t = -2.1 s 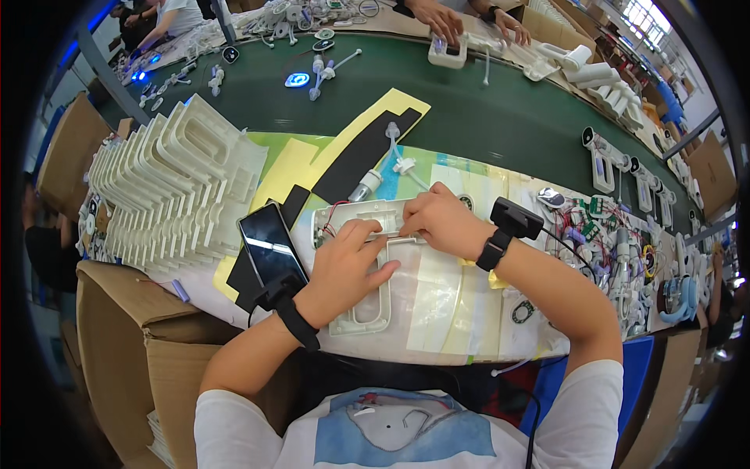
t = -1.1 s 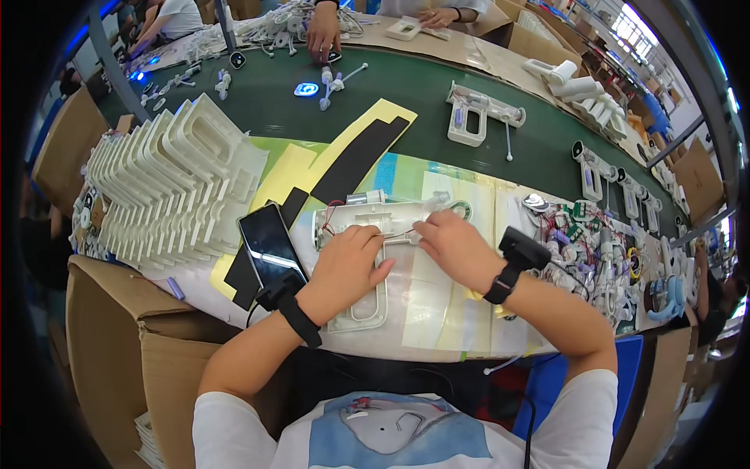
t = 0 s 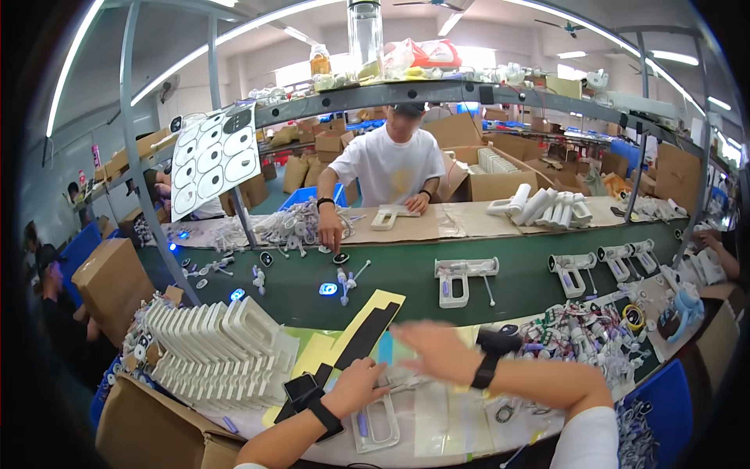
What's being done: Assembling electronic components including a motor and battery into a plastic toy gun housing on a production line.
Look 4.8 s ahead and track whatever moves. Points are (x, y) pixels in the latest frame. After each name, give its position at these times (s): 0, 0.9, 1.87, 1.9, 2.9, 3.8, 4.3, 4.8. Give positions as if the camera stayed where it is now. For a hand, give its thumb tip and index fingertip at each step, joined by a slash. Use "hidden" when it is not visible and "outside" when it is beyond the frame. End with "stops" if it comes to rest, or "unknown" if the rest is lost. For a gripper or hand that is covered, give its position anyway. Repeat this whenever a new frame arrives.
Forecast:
wired motor, battery and nozzle assembly: hidden (376, 374) (390, 382) (392, 382) (374, 381) (378, 382) stops
small white part wrapped in yellow tape: hidden (426, 139) hidden hidden hidden hidden (360, 350) (353, 343)
left hand: (387, 392)/(385, 369) (376, 398)/(371, 381) (401, 417)/(407, 392) (401, 417)/(407, 393) (417, 388)/(417, 380) (419, 385)/(419, 378) (419, 388)/(420, 381) (372, 346)/(365, 335)
right hand: (400, 362)/(397, 334) (426, 140)/(417, 145) (445, 330)/(451, 322) (449, 336)/(457, 325) (416, 351)/(415, 342) (432, 358)/(441, 355) (430, 363)/(441, 361) (411, 348)/(417, 340)

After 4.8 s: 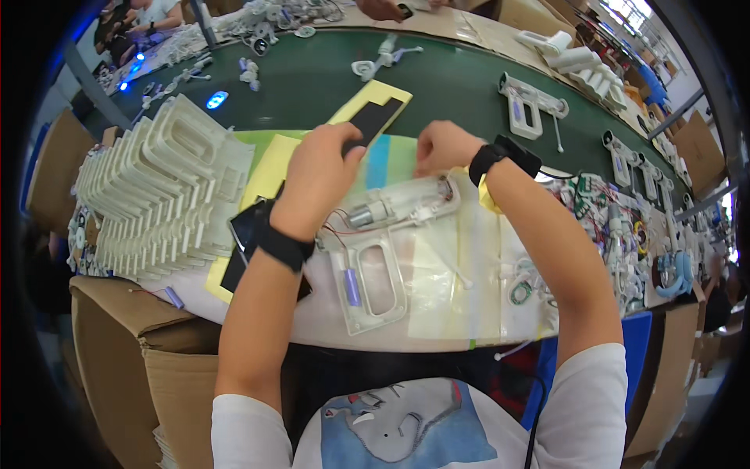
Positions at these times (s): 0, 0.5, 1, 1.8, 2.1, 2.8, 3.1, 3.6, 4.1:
white toy gun housing half: (375, 238) (375, 238) (375, 238) (375, 238) (375, 238) (375, 238) (381, 237) (408, 167) (489, 106)
wired motor, battery and nozzle assembly: (368, 215) (368, 215) (368, 215) (368, 215) (368, 215) (368, 215) (377, 214) (394, 153) (486, 95)
small white part wrapped in yellow tape: (335, 149) (326, 138) (401, 111) outside outside hidden hidden hidden hidden
white toy gun housing half: hidden hidden hidden hidden hidden hidden hidden (182, 153) (181, 133)
left hand: (364, 155)/(354, 137) (322, 152)/(329, 136) (386, 124)/(388, 101) (295, 178)/(287, 158) (289, 180)/(286, 167) (297, 243)/(295, 204) (312, 211)/(323, 164) (183, 170)/(205, 138) (164, 184)/(168, 130)
right hand: (417, 166)/(424, 156) (442, 175)/(445, 167) (395, 90)/(388, 90) outside outside (548, 8)/outside (397, 286)/(424, 278) (423, 205)/(434, 198) (490, 122)/(496, 120)

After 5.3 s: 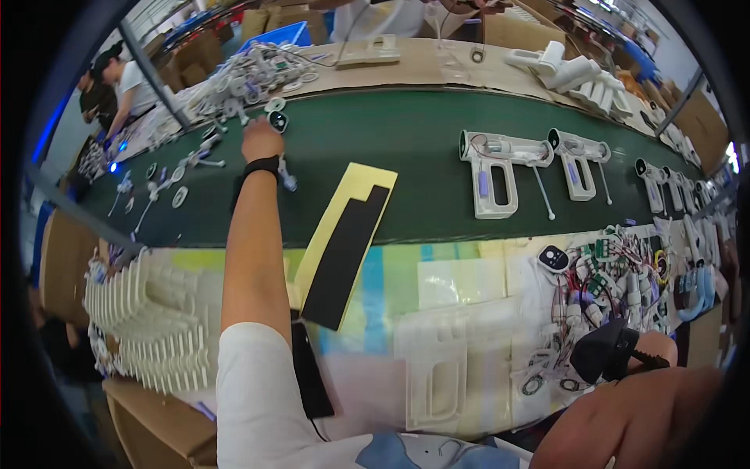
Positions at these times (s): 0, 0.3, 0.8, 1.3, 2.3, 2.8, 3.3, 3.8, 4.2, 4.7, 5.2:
white toy gun housing half: (443, 346) (443, 346) (443, 346) (443, 346) (435, 341) stops
wired motor and battery assembly with blue LED: (284, 170) (283, 175) (281, 159) (415, 211) (430, 275) (413, 275) (409, 276) (403, 276) stops
left hand: (270, 132)/(265, 125) (282, 126)/(274, 112) (283, 99)/(292, 83) (452, 156)/(450, 102) (395, 347)/(394, 304) (377, 353)/(368, 313) (373, 351)/(362, 310) (368, 354)/(356, 311) (366, 357)/(350, 312) (358, 358)/(349, 313) (366, 358)/(357, 311)

